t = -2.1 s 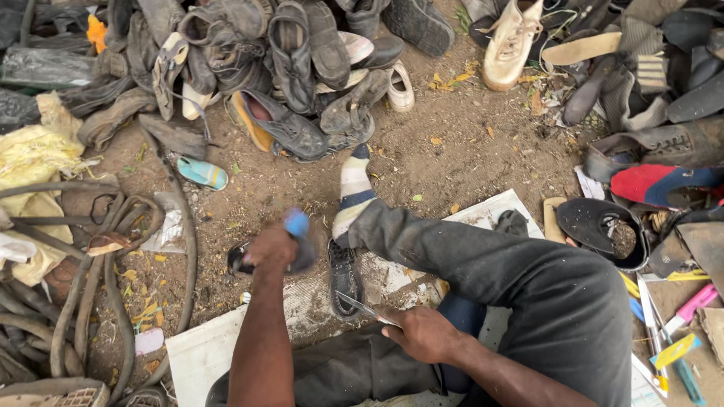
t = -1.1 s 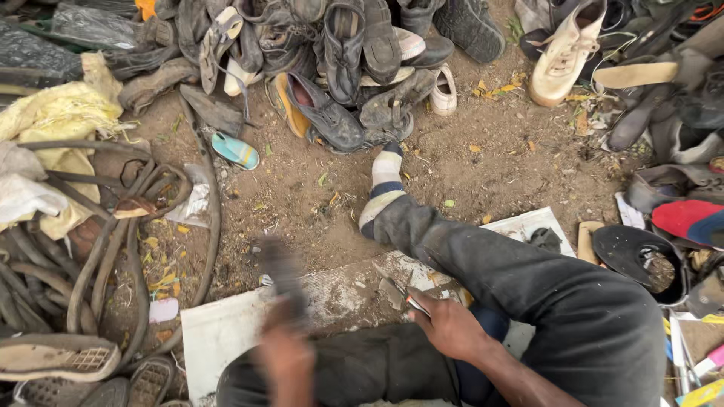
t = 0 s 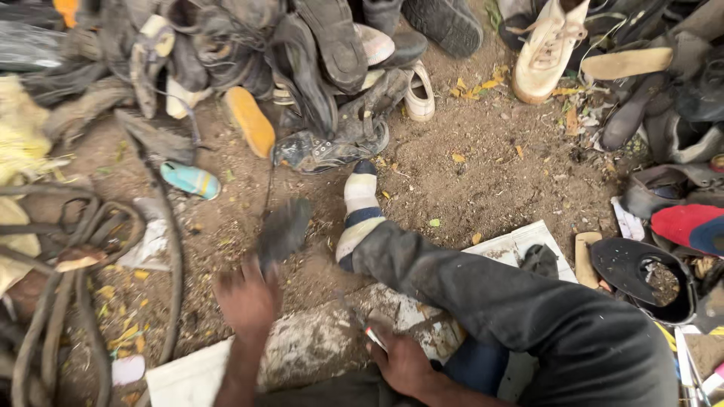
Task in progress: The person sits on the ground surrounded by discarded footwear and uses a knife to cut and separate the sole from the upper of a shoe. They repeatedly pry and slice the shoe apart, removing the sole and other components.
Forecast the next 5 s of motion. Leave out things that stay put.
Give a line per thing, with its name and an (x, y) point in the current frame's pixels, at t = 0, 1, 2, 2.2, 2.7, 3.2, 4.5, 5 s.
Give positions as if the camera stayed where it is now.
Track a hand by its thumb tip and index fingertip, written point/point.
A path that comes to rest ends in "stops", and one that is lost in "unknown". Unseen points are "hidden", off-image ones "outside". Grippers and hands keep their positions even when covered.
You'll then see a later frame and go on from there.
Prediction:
knife with orange handle: (373, 336) (365, 342) (359, 334) (348, 320) (355, 320) (352, 339) (392, 375) (386, 368)
black lace-up shoe (upper): (283, 232) (324, 282) (331, 282) (331, 278) (335, 274) (335, 283) (372, 285) (377, 285)
left hand: (274, 264)/(255, 258) (325, 317)/(325, 313) (322, 318)/(322, 304) (326, 309)/(321, 302) (326, 306)/(321, 299) (327, 307)/(322, 301) (370, 306)/(366, 306) (370, 302)/(367, 303)
right hand: (371, 348)/(372, 320) (370, 363)/(378, 348) (365, 354)/(367, 339) (356, 340)/(366, 329) (360, 339)/(366, 340) (347, 335)/(351, 337) (390, 384)/(394, 389) (371, 359)/(365, 348)

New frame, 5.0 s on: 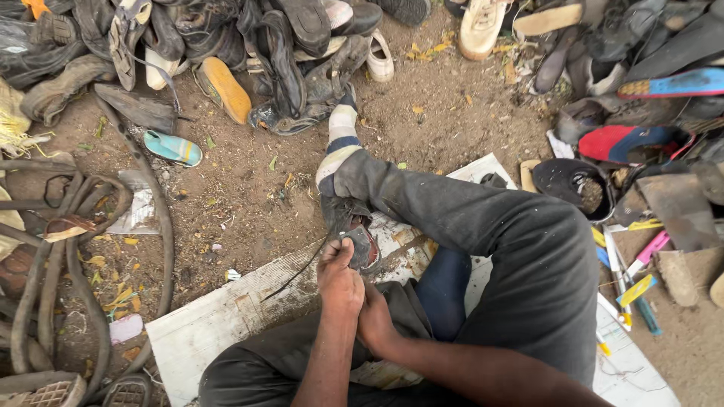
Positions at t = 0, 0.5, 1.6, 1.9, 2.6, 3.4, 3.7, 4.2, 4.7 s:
knife with orange handle: (369, 303) (362, 299) (346, 264) (339, 253) (349, 257) (357, 287) (356, 312) (370, 307) (369, 278)
black lace-up shoe (upper): (351, 228) (347, 238) (273, 255) (281, 251) (315, 258) (316, 260) (312, 260) (321, 239) (325, 237)
left hand: (347, 243)/(344, 244) (335, 291)/(346, 272) (315, 228)/(310, 228) (320, 222)/(317, 225) (314, 236)/(309, 236) (284, 241)/(285, 240) (276, 240)/(279, 232) (345, 268)/(308, 241) (347, 250)/(318, 239)
right hand: (353, 297)/(347, 289) (364, 310)/(368, 326) (343, 277)/(351, 276) (340, 265)/(347, 264) (353, 267)/(359, 263) (361, 300)/(369, 292) (366, 325)/(373, 323) (375, 316)/(385, 314) (373, 287)/(384, 289)

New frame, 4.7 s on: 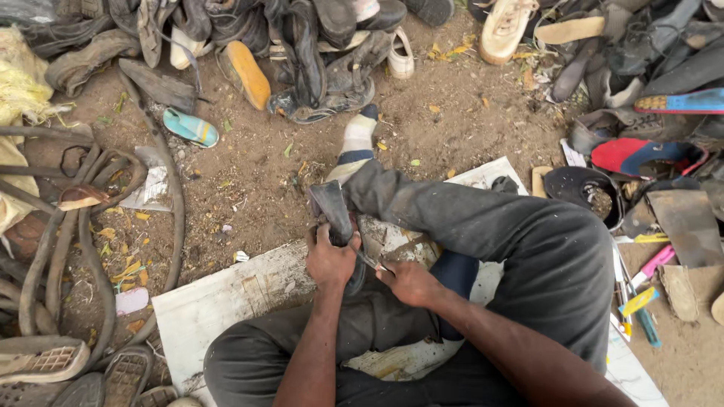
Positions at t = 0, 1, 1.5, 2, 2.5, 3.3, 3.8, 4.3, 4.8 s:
knife with orange handle: (376, 265) (387, 298) (390, 302) (377, 304) (385, 253) (367, 241) (370, 257) (377, 284) (378, 275)
black lace-up shoe (upper): (337, 220) (343, 238) (342, 237) (332, 245) (327, 266) (325, 269) (317, 269) (315, 292) (312, 301)
reddish-brown insole: hidden (337, 214) (343, 215) (347, 224) (346, 237) stops
left hand: (358, 234)/(330, 222) (351, 228)/(337, 224) (339, 232)/(334, 228) (320, 247)/(329, 236) (309, 259)/(281, 236) (328, 234)/(324, 235) (329, 241)/(322, 235) (322, 265)/(312, 260) (321, 282)/(313, 279)
right hand: (379, 273)/(390, 276) (392, 313)/(397, 305) (387, 322)/(395, 314) (369, 312)/(380, 310) (391, 273)/(391, 243) (376, 246)/(370, 242) (368, 262)/(364, 253) (389, 289)/(384, 271) (375, 284)/(370, 269)

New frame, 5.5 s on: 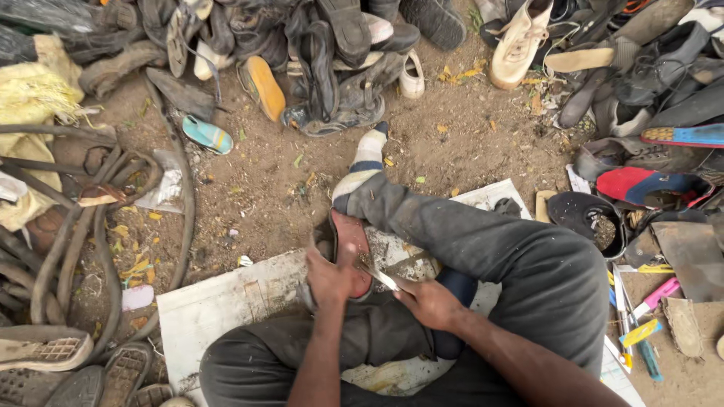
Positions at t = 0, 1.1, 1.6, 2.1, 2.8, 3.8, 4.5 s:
knife with orange handle: (385, 279) (377, 278) (360, 276) (386, 264) (369, 291) (373, 284) (374, 266)
black lace-up shoe (upper): (319, 283) (284, 288) hidden hidden hidden hidden hidden
reddish-brown insole: (352, 253) (317, 233) hidden hidden hidden hidden hidden
dark rubber shoe sole: (330, 243) (330, 243) (330, 243) (329, 267) hidden hidden hidden
dusty grey shoe with metal eyelets: (334, 118) (334, 118) (334, 118) (334, 118) (334, 118) (269, 225) (273, 226)
left hand: (346, 244)/(304, 233) (297, 250)/(289, 245) (500, 252)/(515, 218) (316, 280)/(319, 284) (303, 148)/(298, 153) (302, 245)/(277, 238) (316, 255)/(294, 248)
right hand: (394, 290)/(388, 273) (382, 290)/(380, 272) (381, 295)/(381, 286) (390, 283)/(394, 267) (376, 305)/(378, 292) (374, 299)/(376, 285) (375, 287)/(378, 267)

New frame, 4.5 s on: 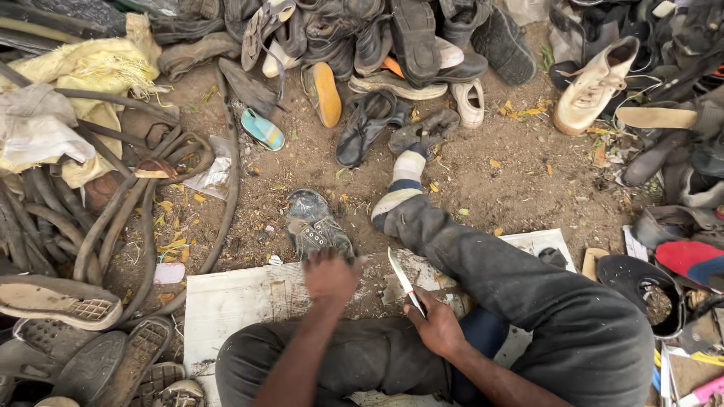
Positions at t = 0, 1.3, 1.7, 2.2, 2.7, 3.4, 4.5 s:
knife with orange handle: (407, 285) (399, 322) (424, 311) (384, 276) (383, 282) (366, 277) (384, 303)
dusty grey shoe with metal eyelets: (318, 230) (348, 242) (357, 249) (354, 250) (350, 250) (355, 250) (361, 249)
left hand: (352, 263)/(331, 253) (364, 275)/(349, 257) (366, 271)/(348, 255) (364, 284)/(352, 273) (365, 287)/(354, 278) (360, 285)/(351, 281) (359, 281)/(355, 280)
right hand: (407, 306)/(411, 286) (407, 356)/(406, 323) (415, 313)/(417, 298) (390, 292)/(389, 275) (395, 298)/(393, 277) (390, 299)/(384, 274) (380, 309)/(382, 311)

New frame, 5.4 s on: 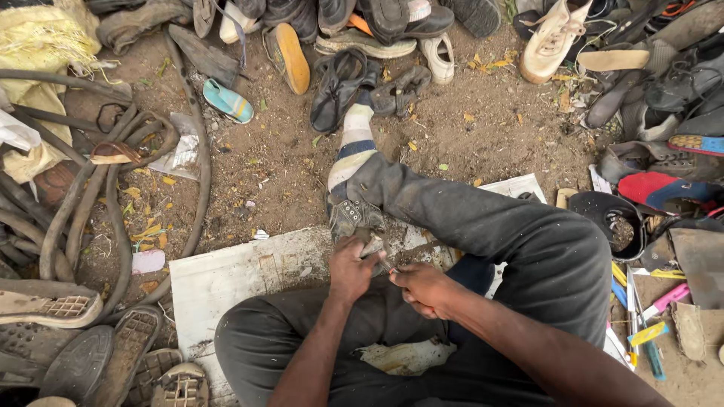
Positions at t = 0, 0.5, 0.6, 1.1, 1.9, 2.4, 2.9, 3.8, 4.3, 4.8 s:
knife with orange handle: (390, 269) (399, 282) (410, 278) (405, 269) (413, 268) (394, 283) (387, 270) (412, 284) (440, 286) (428, 283)
dusty grey shoe with metal eyelets: (356, 224) (365, 225) (371, 219) (369, 215) (376, 218) (373, 223) (372, 219) (384, 220) (347, 219) (337, 231)
left hand: (383, 252)/(372, 240) (393, 246)/(385, 240) (397, 243)/(391, 238) (400, 231)/(396, 227) (376, 223)/(370, 218) (356, 223)/(361, 222) (347, 228)/(358, 222) (380, 257)/(375, 230) (399, 221)/(392, 210) (385, 200)/(378, 199)
right hand: (396, 284)/(391, 288) (400, 290)/(400, 285) (405, 288)/(407, 286) (403, 286)/(414, 273) (401, 287)/(402, 289) (386, 289)/(396, 275) (377, 277)/(380, 281) (406, 305)/(405, 300) (434, 299)/(427, 290) (423, 290)/(419, 290)

